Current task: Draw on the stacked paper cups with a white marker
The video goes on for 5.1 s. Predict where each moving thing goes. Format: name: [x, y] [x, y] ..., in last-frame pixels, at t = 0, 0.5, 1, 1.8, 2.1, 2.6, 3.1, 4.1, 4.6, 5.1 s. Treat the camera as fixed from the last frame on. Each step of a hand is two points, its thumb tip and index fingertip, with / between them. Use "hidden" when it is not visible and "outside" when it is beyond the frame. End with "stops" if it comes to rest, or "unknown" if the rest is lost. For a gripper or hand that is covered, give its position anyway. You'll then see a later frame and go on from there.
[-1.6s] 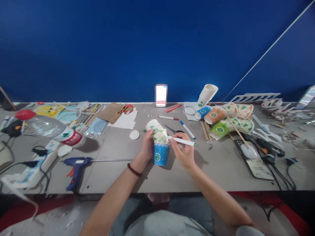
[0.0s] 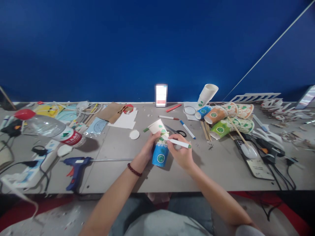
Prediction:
left hand: [161, 132]/[162, 132] [161, 131]/[162, 133] [161, 132]/[162, 132] [160, 132]/[162, 132] [161, 132]/[162, 132] [161, 132]/[162, 132] [161, 132]/[162, 132] [156, 128]/[162, 132] [159, 130]/[163, 132] [159, 131]/[163, 133]

